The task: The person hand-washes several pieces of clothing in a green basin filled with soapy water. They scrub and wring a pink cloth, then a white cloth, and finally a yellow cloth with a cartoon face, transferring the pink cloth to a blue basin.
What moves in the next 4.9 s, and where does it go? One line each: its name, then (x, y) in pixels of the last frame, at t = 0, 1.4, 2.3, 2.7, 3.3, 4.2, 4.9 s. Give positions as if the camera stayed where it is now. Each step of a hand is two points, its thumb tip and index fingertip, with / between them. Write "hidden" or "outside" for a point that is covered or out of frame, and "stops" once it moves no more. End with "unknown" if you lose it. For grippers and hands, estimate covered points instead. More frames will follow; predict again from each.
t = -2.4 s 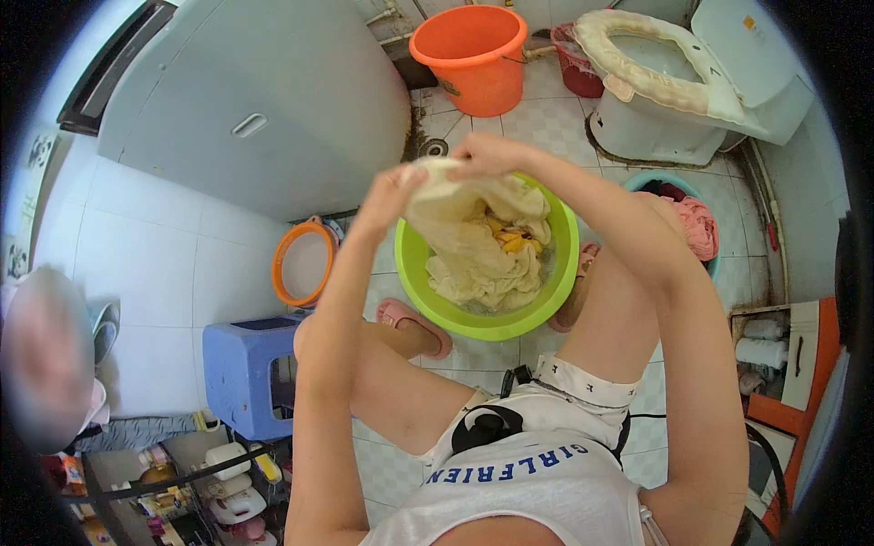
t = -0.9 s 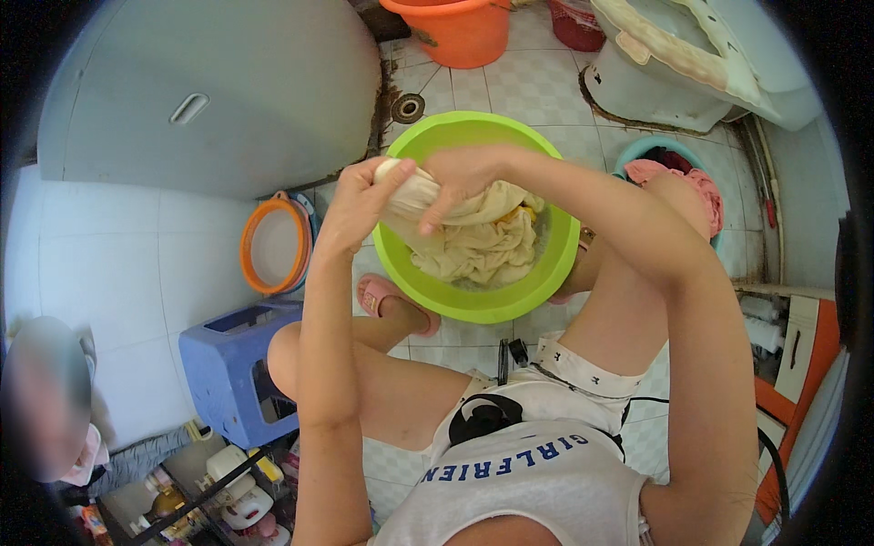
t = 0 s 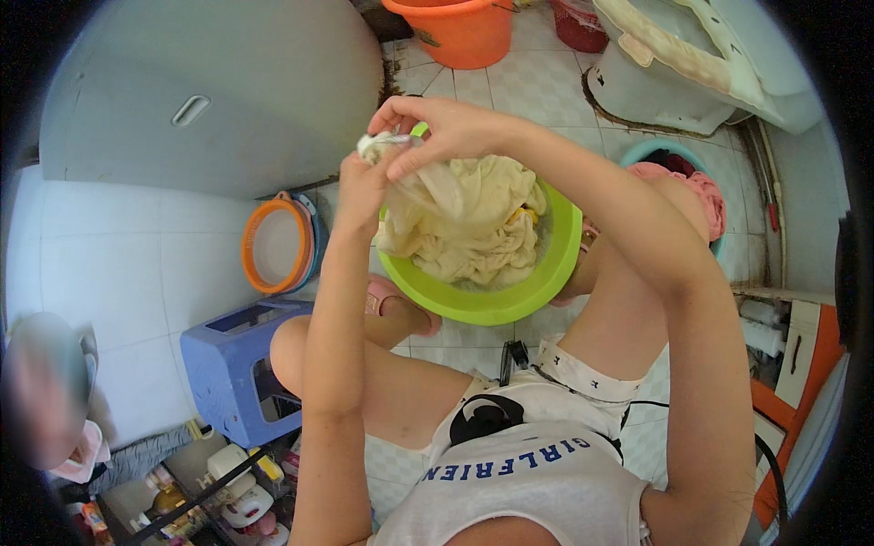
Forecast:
pale yellow garment with cartoon print: (459, 216) (441, 206) (423, 192) (454, 206) (404, 201) (435, 203) (425, 188)
left hand: (405, 148)/(401, 146) (344, 126)/(386, 119) (321, 125)/(347, 125) (427, 147)/(415, 130) (274, 144)/(299, 124) (390, 159)/(372, 140) (394, 157)/(376, 134)
right hand: (393, 166)/(388, 142) (410, 161)/(402, 156) (434, 160)/(437, 149) (365, 138)/(382, 136) (443, 189)/(442, 190) (379, 140)/(379, 131) (364, 134)/(367, 130)

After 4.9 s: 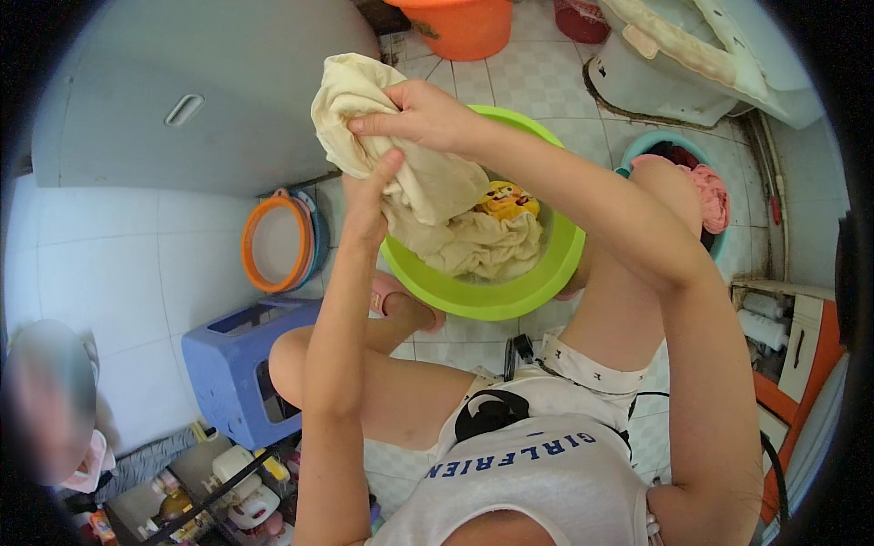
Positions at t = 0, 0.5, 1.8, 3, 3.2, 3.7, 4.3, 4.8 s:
pale yellow garment with cartoon print: (426, 184) (394, 164) (477, 218) (483, 216) (484, 226) (479, 230) (481, 216) (481, 221)
left hand: (393, 152)/(373, 129) (305, 108)/(330, 79) (462, 206)/(447, 173) (484, 226)/(470, 190) (476, 216)/(467, 191) (453, 179)/(443, 181) (464, 216)/(453, 190) (450, 200)/(447, 200)
right hand: (362, 129)/(364, 125) (446, 133)/(446, 131) (498, 222)/(484, 182) (501, 227)/(496, 181) (500, 207)/(487, 178) (481, 172)/(491, 157) (496, 224)/(485, 187) (483, 199)/(488, 189)

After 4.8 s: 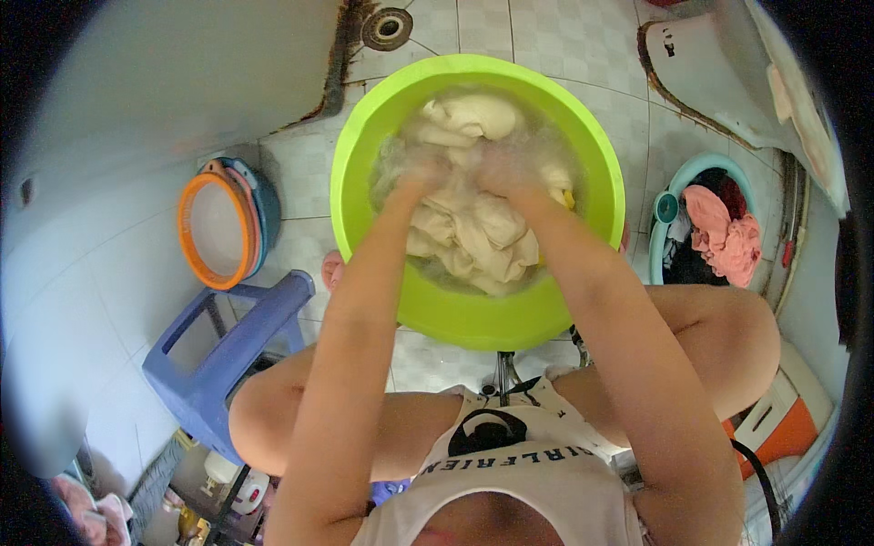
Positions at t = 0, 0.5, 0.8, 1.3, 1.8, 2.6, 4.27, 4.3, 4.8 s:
pale yellow garment with cartoon print: (474, 198) (473, 211) (511, 230) (434, 270) (449, 250) (460, 235) (471, 198) (473, 198) (478, 197)
left hand: (436, 163)/(431, 159) (498, 230)/(534, 226) (397, 238)/(436, 195) (321, 299)/(350, 239) (351, 286)/(392, 245) (355, 246)/(380, 210) (463, 197)/(454, 193) (470, 208)/(457, 194) (460, 205)/(458, 169)
right hand: (482, 175)/(489, 159) (549, 189)/(517, 169) (615, 253)/(574, 207) (499, 260)/(494, 250) (459, 204)/(453, 209) (414, 308)/(442, 210) (506, 189)/(545, 153) (509, 199)/(545, 160) (512, 204)/(521, 170)

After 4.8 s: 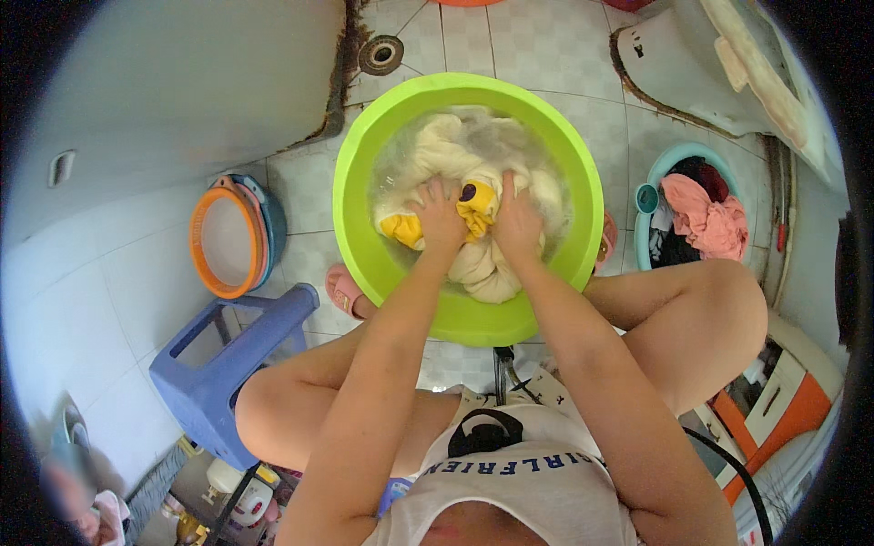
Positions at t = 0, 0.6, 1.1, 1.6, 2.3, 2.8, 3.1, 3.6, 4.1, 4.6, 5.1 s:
pale yellow garment with cartoon print: (472, 207) (472, 201) (468, 198) (474, 206) (470, 217) (454, 230) (463, 229) (471, 226) (463, 228) (481, 210) (486, 212)
left hand: (456, 216)/(453, 183) (440, 181)/(440, 187) (433, 227)/(424, 184) (431, 189)/(423, 182) (397, 222)/(442, 203) (405, 224)/(419, 192) (511, 270)/(491, 238) (400, 217)/(429, 222) (405, 215)/(407, 193) (458, 205)/(433, 179) (442, 181)/(433, 174)
right hand: (504, 212)/(510, 179) (500, 181)/(513, 159) (500, 228)/(482, 199) (482, 197)/(494, 178) (461, 318)/(440, 272) (487, 211)/(483, 204) (477, 178)/(448, 189) (455, 259)/(445, 232) (461, 247)/(464, 197) (510, 204)/(491, 172) (484, 176)/(489, 165)

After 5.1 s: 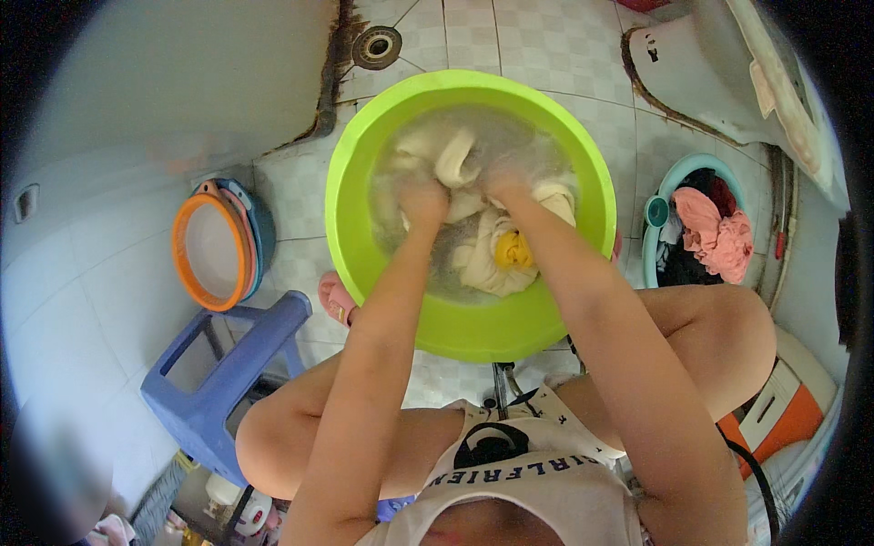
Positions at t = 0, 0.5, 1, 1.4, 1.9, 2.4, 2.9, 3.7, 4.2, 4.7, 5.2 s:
pale yellow garment with cartoon print: (483, 216) (494, 218) (482, 215) (478, 218) (492, 228) (467, 233) (475, 225) (475, 232) (490, 216) (476, 208) (468, 191)
left hand: (437, 183)/(428, 175) (493, 184)/(469, 157) (458, 160)/(430, 143) (443, 180)/(437, 182) (435, 237)/(406, 215) (409, 215)/(404, 220) (410, 200)/(408, 215) (412, 202)/(402, 203) (460, 191)/(457, 194) (486, 220)/(473, 209) (415, 144)/(424, 142)
right hand: (482, 178)/(487, 166) (503, 215)/(501, 172) (496, 203)/(500, 165) (501, 175)/(497, 149) (490, 252)/(459, 235) (460, 208)/(444, 183) (487, 226)/(465, 201) (480, 205)/(460, 180) (517, 184)/(550, 163) (522, 205)/(552, 188) (507, 174)/(520, 148)

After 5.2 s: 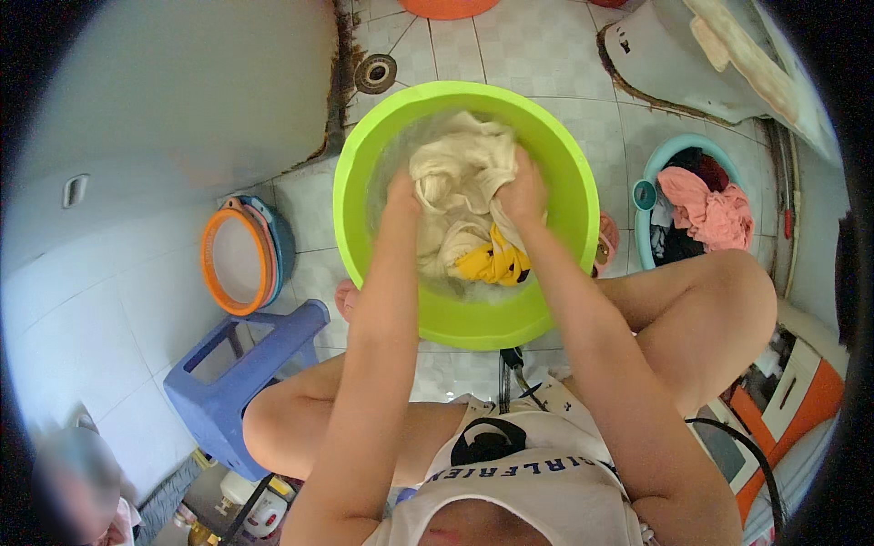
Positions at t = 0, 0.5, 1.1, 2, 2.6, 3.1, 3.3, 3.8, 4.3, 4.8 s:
pale yellow garment with cartoon print: (467, 198) (469, 212) (477, 230) (456, 243) (426, 243) (452, 211) (463, 208) (473, 214) (463, 208) (465, 211)
left hand: (416, 159)/(426, 157) (431, 213)/(398, 200) (421, 200)/(415, 195) (387, 240)/(433, 211) (367, 237)/(389, 196) (443, 219)/(436, 213) (431, 204)/(405, 186) (445, 181)/(425, 166) (402, 160)/(443, 164) (450, 216)/(416, 187)
right hand: (500, 179)/(510, 153) (472, 269)/(455, 261) (474, 237)/(447, 206) (447, 304)/(440, 242) (415, 310)/(414, 201) (495, 199)/(483, 153) (503, 208)/(488, 170) (493, 190)/(503, 181) (440, 246)/(427, 213) (479, 217)/(472, 175)

